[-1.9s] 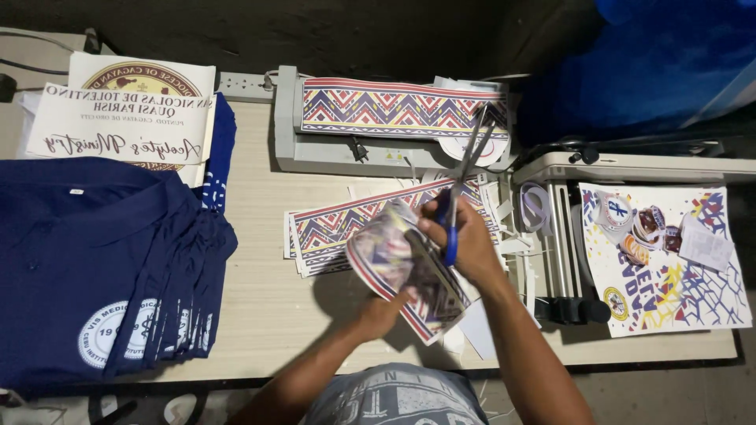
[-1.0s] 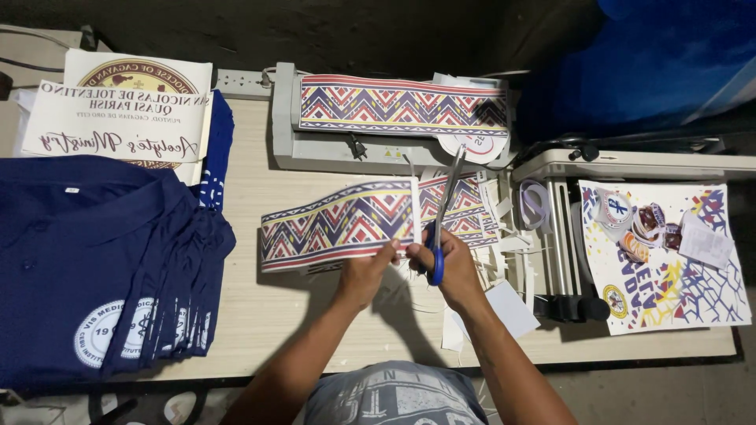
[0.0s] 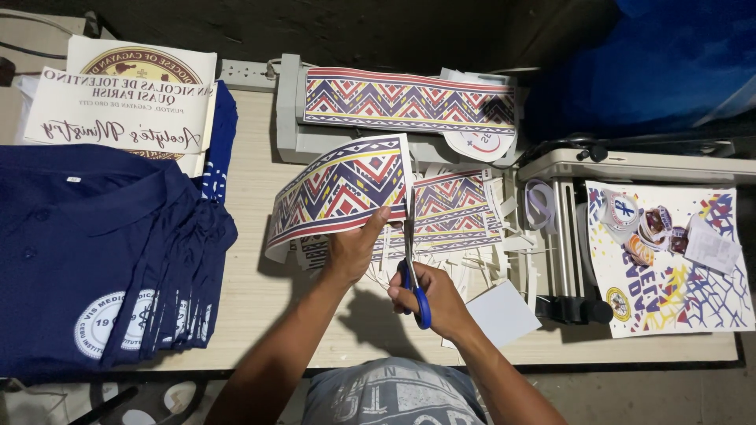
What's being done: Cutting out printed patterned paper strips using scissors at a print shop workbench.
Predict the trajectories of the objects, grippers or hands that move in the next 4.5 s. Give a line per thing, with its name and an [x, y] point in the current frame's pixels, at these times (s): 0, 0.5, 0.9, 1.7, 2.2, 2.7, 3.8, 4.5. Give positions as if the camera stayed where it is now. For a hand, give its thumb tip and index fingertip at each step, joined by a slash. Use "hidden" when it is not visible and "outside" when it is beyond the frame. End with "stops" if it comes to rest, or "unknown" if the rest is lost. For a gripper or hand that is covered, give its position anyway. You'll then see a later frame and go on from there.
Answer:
blue-handled scissors: [409, 253] [409, 254] [409, 254] [417, 244] [426, 240] [428, 240] [434, 239] [400, 261]
zigzag-patterned paper strip: [337, 192] [337, 192] [340, 192] [347, 205] [351, 214] [350, 215] [364, 202] [353, 185]
left hand: [385, 211]/[385, 197] [387, 213]/[385, 199] [386, 213]/[384, 199] [394, 227]/[395, 217] [402, 239]/[402, 226] [399, 241]/[399, 229] [384, 230]/[382, 219] [376, 217]/[377, 210]
right hand: [390, 290]/[393, 290] [391, 289]/[396, 297] [391, 288]/[397, 296] [396, 277]/[404, 287] [402, 269]/[408, 278] [407, 267]/[411, 274] [410, 271]/[408, 265] [382, 301]/[386, 303]

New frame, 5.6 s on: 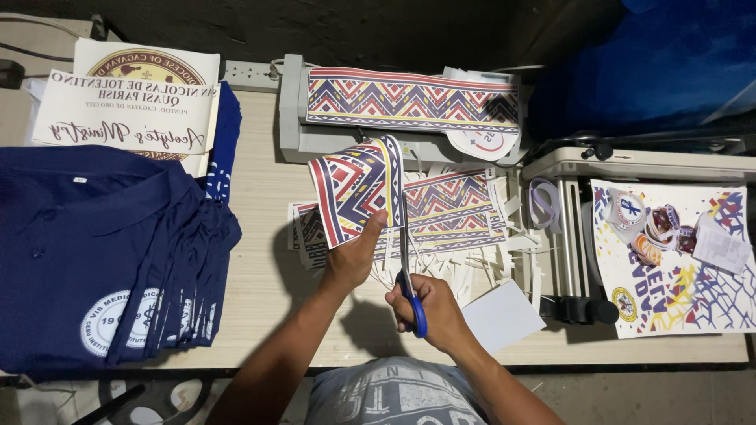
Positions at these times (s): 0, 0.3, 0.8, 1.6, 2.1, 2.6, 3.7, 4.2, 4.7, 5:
blue-handled scissors: [404, 260] [407, 256] [415, 253] [423, 251] [425, 251] [426, 253] [426, 258] [429, 256] [423, 254] [423, 259]
zigzag-patterned paper strip: [359, 185] [361, 192] [374, 201] [382, 213] [384, 215] [386, 218] [382, 225] stops
left hand: [382, 216]/[383, 208] [383, 221]/[382, 211] [392, 235]/[392, 226] [396, 251]/[399, 239] [395, 260]/[394, 246] [369, 217]/[369, 188] [373, 237]/[378, 190] [376, 246]/[383, 197] [364, 229]/[370, 188] [372, 227]/[380, 193]
right hand: [387, 295]/[395, 305] [389, 295]/[396, 302] [395, 287]/[401, 297] [401, 278]/[406, 289] [401, 278]/[409, 289] [405, 283]/[408, 291] [402, 290]/[406, 295] [404, 284]/[405, 289] [402, 288]/[410, 298] [402, 294]/[410, 303]

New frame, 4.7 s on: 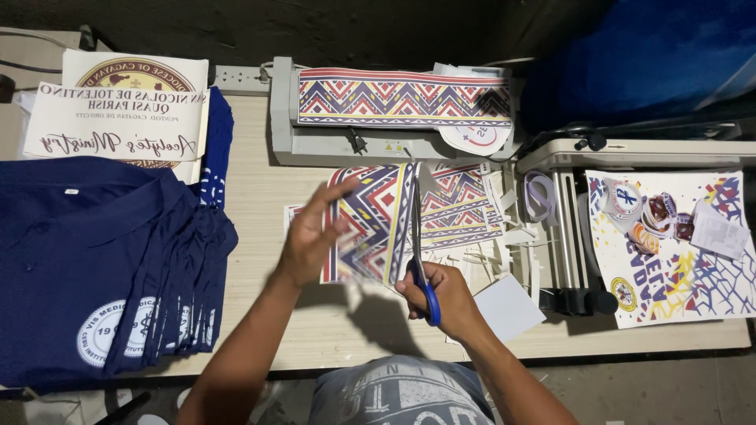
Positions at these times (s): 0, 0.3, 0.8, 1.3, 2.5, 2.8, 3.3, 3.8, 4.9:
blue-handled scissors: [417, 250] [418, 255] [435, 311] [436, 305] [437, 306] [437, 307] [435, 305] [435, 278] [438, 302]
zigzag-patterned paper strip: [370, 222] [371, 226] [376, 239] [381, 249] [384, 240] [385, 247] [383, 252] [389, 259] [387, 256]
left hand: [355, 227]/[360, 187] [364, 225]/[370, 191] [365, 249]/[360, 195] [368, 274]/[372, 224] [364, 231]/[369, 186] [365, 247]/[375, 198] [367, 249]/[374, 198] [373, 263]/[384, 214] [371, 235]/[375, 191]
right hand: [397, 285]/[407, 294] [397, 291]/[406, 300] [398, 300]/[393, 291] [400, 296]/[394, 281] [407, 289]/[399, 291] [403, 295]/[398, 284] [404, 294]/[398, 282] [409, 294]/[404, 285] [409, 295]/[404, 290]

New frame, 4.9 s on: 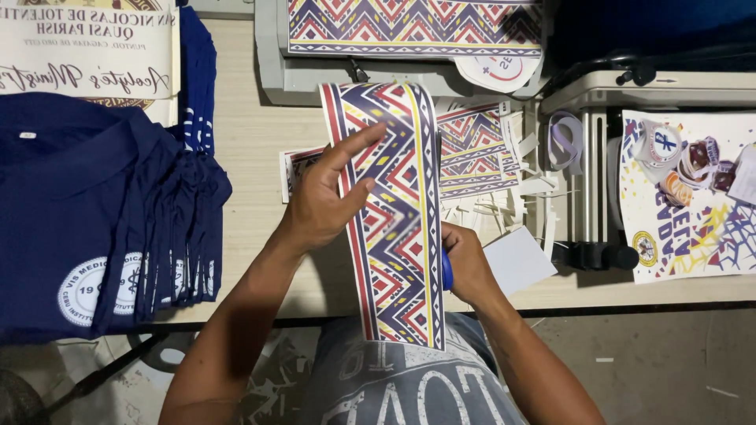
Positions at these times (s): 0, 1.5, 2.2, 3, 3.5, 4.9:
blue-handled scissors: [444, 254] [447, 215] [445, 241] [449, 250] [454, 255] [454, 199]
zigzag-patterned paper strip: [390, 207] [398, 195] [394, 195] [386, 172] [387, 168] [398, 175]
left hand: [372, 183]/[376, 130] [377, 206]/[389, 151] [378, 161]/[387, 113] [370, 187]/[378, 129] [371, 199]/[379, 135] [377, 213]/[392, 154]
right hand: [414, 246]/[408, 240] [412, 244]/[409, 222] [411, 240]/[407, 227] [409, 258]/[405, 238] [410, 254]/[407, 230] [421, 247]/[413, 215]

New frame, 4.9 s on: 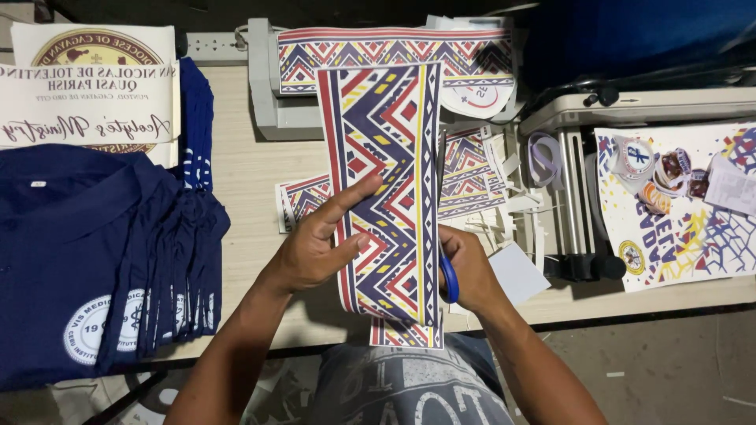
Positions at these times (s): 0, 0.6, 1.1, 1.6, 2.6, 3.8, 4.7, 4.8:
blue-handled scissors: [441, 224] [439, 234] [443, 214] [443, 215] [448, 216] [503, 121] [439, 200] [443, 196]
zigzag-patterned paper strip: [385, 207] [382, 203] [390, 210] [388, 211] [396, 227] [383, 215] [371, 203] [371, 205]
left hand: [369, 243]/[378, 188] [366, 239]/[374, 182] [372, 249]/[383, 194] [371, 252]/[382, 197] [375, 263]/[389, 213] [340, 205]/[415, 154] [359, 214]/[346, 175] [338, 206]/[343, 171]
right hand: [412, 272]/[405, 242] [406, 264]/[404, 245] [412, 252]/[406, 233] [410, 253]/[405, 239] [418, 257]/[413, 228] [463, 173]/[460, 167] [408, 235]/[413, 229] [409, 231]/[418, 227]

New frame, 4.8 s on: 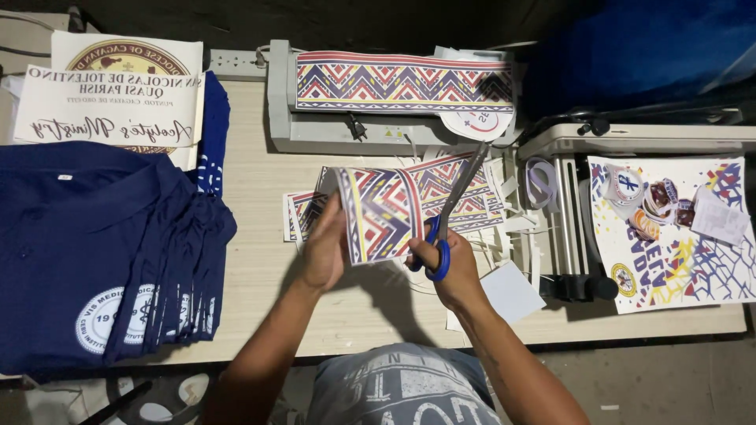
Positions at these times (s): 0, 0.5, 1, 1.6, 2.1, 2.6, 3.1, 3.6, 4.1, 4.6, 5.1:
blue-handled scissors: [446, 210] [426, 216] [399, 251] [402, 247] [403, 248] [405, 244] [408, 242] [408, 241] [414, 239] [416, 238] [421, 236]
zigzag-patterned paper strip: [378, 215] [373, 208] [347, 169] [351, 175] [352, 175] [355, 180] [362, 189] [361, 190] [371, 200] [374, 205] [380, 208]
left hand: [348, 213]/[352, 182] [387, 227]/[384, 214] [370, 195]/[371, 189] [376, 199]/[376, 190] [376, 200]/[377, 192] [379, 208]/[378, 197] [383, 216]/[383, 203] [383, 219]/[386, 208] [389, 233]/[392, 220] [391, 241]/[394, 228] [394, 250]/[398, 243]
right hand: [413, 241]/[421, 239] [399, 250]/[401, 248] [384, 294]/[386, 290] [386, 289]/[390, 292] [388, 285]/[392, 294] [387, 284]/[393, 290] [390, 278]/[394, 286] [389, 279]/[395, 288] [395, 269]/[399, 278] [394, 266]/[398, 274] [398, 258]/[404, 272]

